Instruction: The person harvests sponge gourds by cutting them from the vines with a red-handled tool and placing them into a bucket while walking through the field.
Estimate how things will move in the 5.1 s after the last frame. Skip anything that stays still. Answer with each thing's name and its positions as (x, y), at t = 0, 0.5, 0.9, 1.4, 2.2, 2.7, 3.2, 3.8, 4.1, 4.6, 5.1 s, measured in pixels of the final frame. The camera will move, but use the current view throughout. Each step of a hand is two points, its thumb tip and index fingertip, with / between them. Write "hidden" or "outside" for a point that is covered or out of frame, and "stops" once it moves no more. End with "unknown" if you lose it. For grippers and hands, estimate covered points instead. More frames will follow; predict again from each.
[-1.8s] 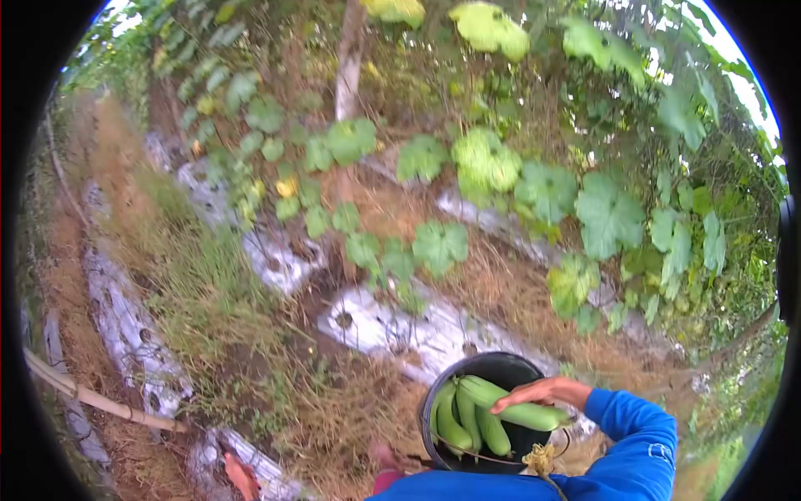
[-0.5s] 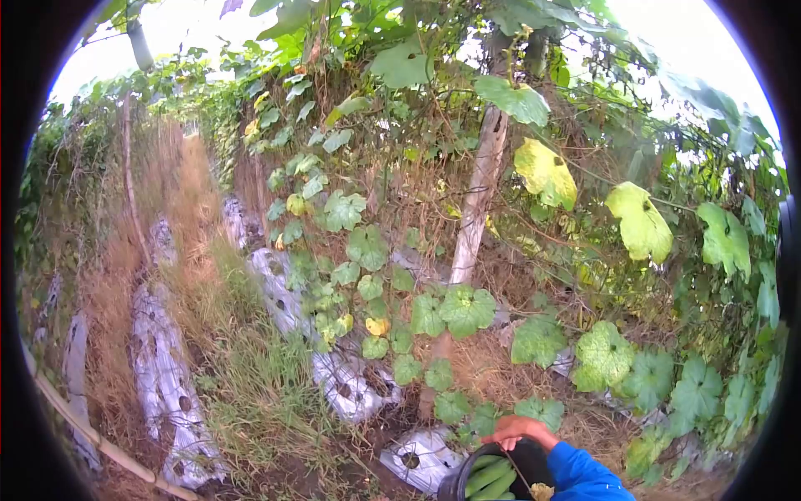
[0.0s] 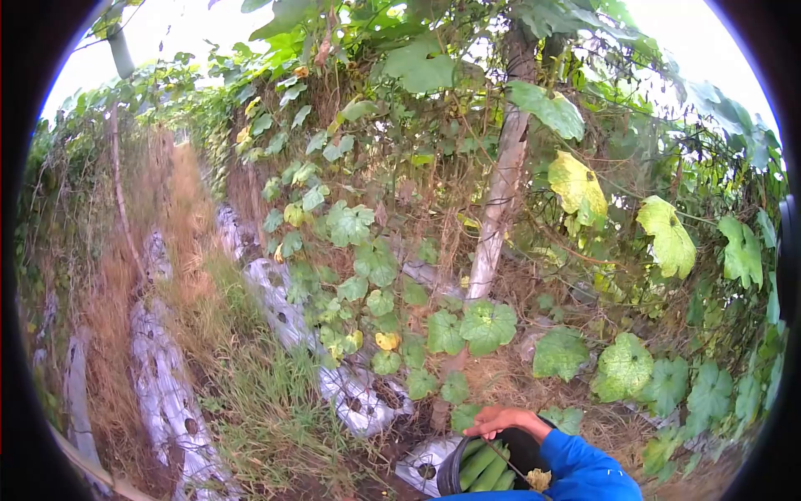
red-handled knife: hidden hidden (321, 231) hidden hidden hidden hidden hidden hidden (558, 7) (342, 165)
black bucket: hidden (460, 442) (502, 408) hidden hidden hidden hidden hidden hidden hidden hidden
large pale green sponge gourd: (552, 50) (552, 50) (552, 50) (552, 50) (547, 48) (562, 54) (571, 59) (574, 62) (595, 78) (616, 78) (587, 196)

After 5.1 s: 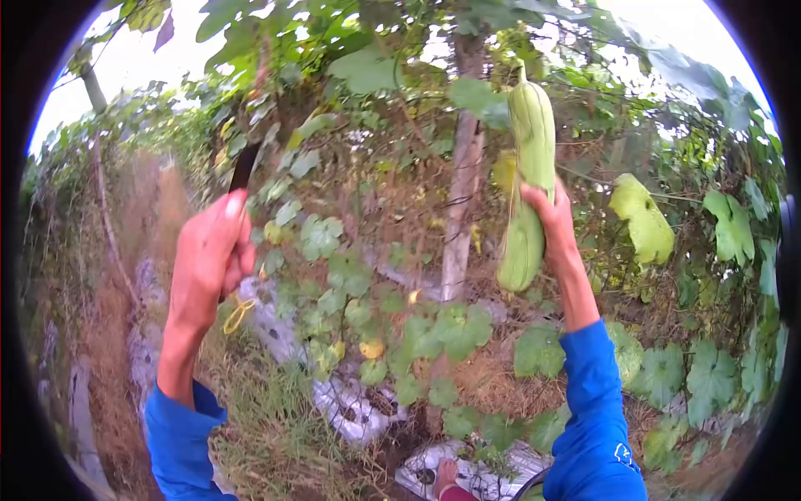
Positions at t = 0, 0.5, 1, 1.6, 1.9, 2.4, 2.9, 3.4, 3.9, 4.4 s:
red-handled knife: (238, 190) (172, 396) outside outside outside outside outside (102, 411) (57, 330) hidden
black bucket: hidden outside outside (381, 474) (387, 474) (403, 461) (298, 436) (181, 377) (183, 346) hidden
large pale green sponge gourd: (531, 182) (310, 413) (307, 409) (423, 403) (454, 447) (437, 457) hidden hidden hidden hidden
left hand: (234, 197)/(241, 244) (172, 399)/(170, 412) outside outside outside outside outside (102, 414)/(113, 424) (57, 329)/(59, 337) unknown
right hand: (528, 187)/(525, 175) (299, 430)/(291, 421) (302, 436)/(304, 402) (410, 422)/(406, 409) (413, 463)/(432, 457) (428, 466)/(406, 457) (216, 384)/(233, 384) (104, 184)/(114, 168) (102, 95)/(123, 73) (95, 94)/(105, 77)

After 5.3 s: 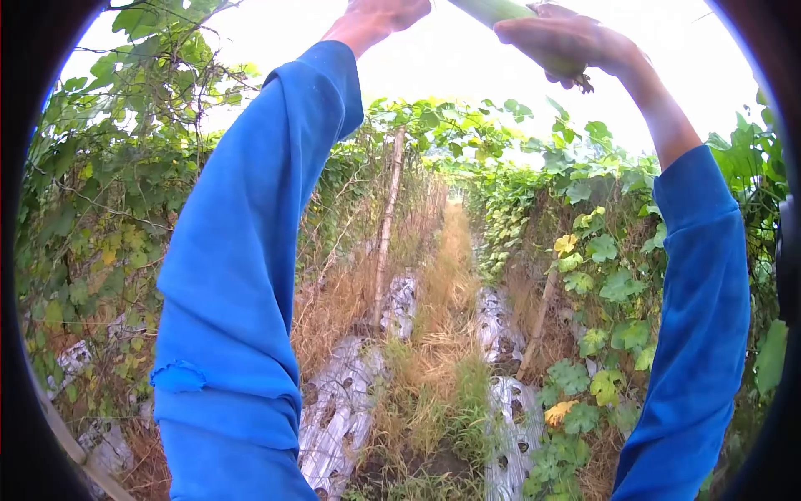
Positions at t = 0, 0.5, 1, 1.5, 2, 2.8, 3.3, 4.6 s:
red-handled knife: hidden hidden outside (369, 495) (350, 499) (413, 388) (413, 363) (440, 278)
black bucket: hidden outside outside outside outside (533, 422) (523, 378) (498, 290)
slender green sponge gourd: (519, 28) (592, 160) (571, 482) outside outside hidden hidden hidden
left hand: outside (302, 109)/(303, 100) outside (367, 483)/(371, 492) (345, 486)/(353, 497) (410, 377)/(415, 386) (409, 355)/(414, 362) (438, 273)/(441, 278)
right hand: (528, 83)/(533, 56) (574, 132)/(565, 141) (575, 494)/(573, 495) outside outside (551, 394)/(555, 398) (508, 359)/(506, 369) (486, 285)/(486, 290)

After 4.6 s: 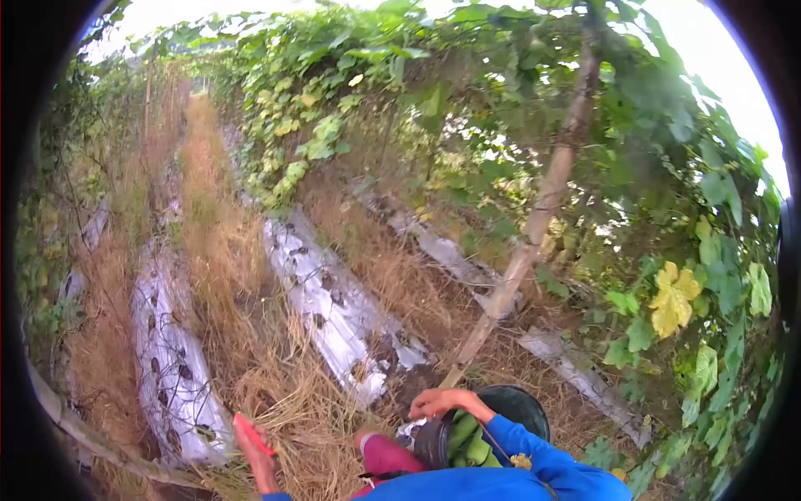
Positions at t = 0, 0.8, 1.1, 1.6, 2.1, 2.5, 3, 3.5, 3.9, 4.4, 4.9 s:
red-handled knife: (252, 433) (227, 300) (211, 283) (194, 236) (185, 206) (189, 176) (192, 169) (199, 156) (201, 149) (202, 148) (195, 140)
black bucket: (482, 432) (352, 280) (323, 252) hidden hidden hidden (243, 145) (239, 140) (236, 132) (229, 129) (220, 131)
left hand: (233, 420)/(250, 426) (214, 289)/(225, 296) (202, 275)/(213, 281) unknown
right hand: (420, 416)/(414, 418) (321, 266)/(323, 276) (294, 249)/(296, 258) unknown

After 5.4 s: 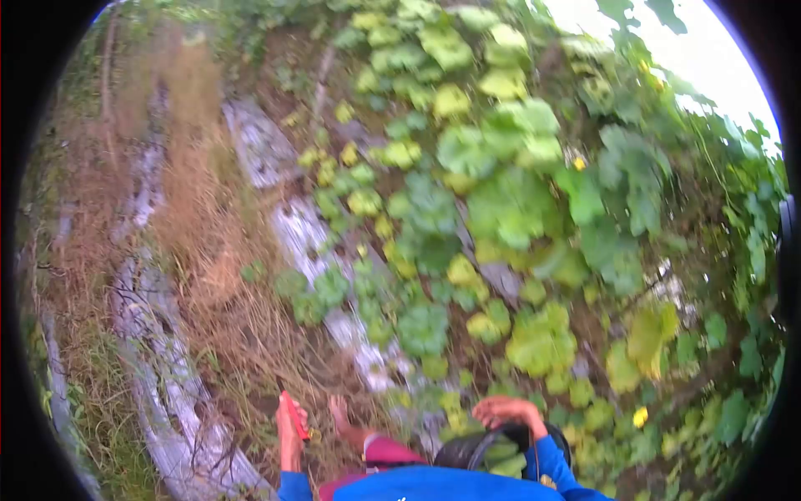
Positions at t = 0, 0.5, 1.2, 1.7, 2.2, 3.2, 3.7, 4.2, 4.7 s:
red-handled knife: (293, 413) (252, 301) (197, 240) (178, 189) (176, 164) (198, 126) (264, 79) (314, 35) hidden
black bucket: (501, 453) (455, 329) (342, 213) (295, 166) (268, 139) (243, 124) (277, 127) hidden hidden
left hand: (279, 396)/(294, 405) (240, 288)/(254, 298) (188, 230)/(198, 237) (172, 180)/(180, 187) (169, 159)/(176, 164) (200, 119)/(201, 126) (265, 80)/(261, 85) (315, 35)/(314, 40) (337, 48)/(339, 48)
right hand: (490, 411)/(476, 414) (431, 284)/(422, 291) (326, 188)/(326, 200) (276, 152)/(276, 163) (259, 125)/(258, 133) (249, 115)/(251, 125) (279, 120)/(279, 128) (302, 45)/(303, 47) outside

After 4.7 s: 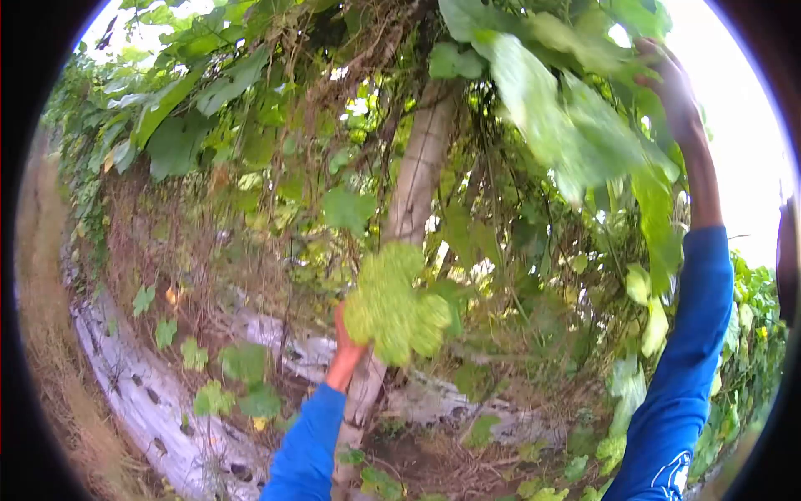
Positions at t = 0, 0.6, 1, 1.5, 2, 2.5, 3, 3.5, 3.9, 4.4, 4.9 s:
red-handled knife: hidden hidden hidden hidden hidden hidden hidden (285, 369) (299, 345) (313, 264) (215, 423)
black bucket: hidden (461, 435) (446, 433) (469, 407) (447, 405) (488, 432) (550, 453) outside outside outside outside
curved green sponge gourd: hidden hidden hidden hidden hidden hidden (579, 129) (458, 330) (530, 464) outside outside
left hand: (372, 312)/(370, 306) (372, 303)/(371, 321) (365, 314)/(367, 326) (363, 327)/(366, 333) (369, 322)/(365, 325) (368, 323)/(371, 326) (322, 305)/(338, 304) (182, 353)/(239, 345) (230, 302)/(268, 315) (269, 252)/(312, 249) (193, 399)/(200, 398)
right hand: (657, 56)/(641, 38) (512, 8)/(510, 5) (508, 15)/(506, 20) outside (525, 2)/outside (576, 35)/(564, 26) (582, 187)/(563, 171) (477, 362)/(438, 353) (545, 493)/(520, 478) outside outside

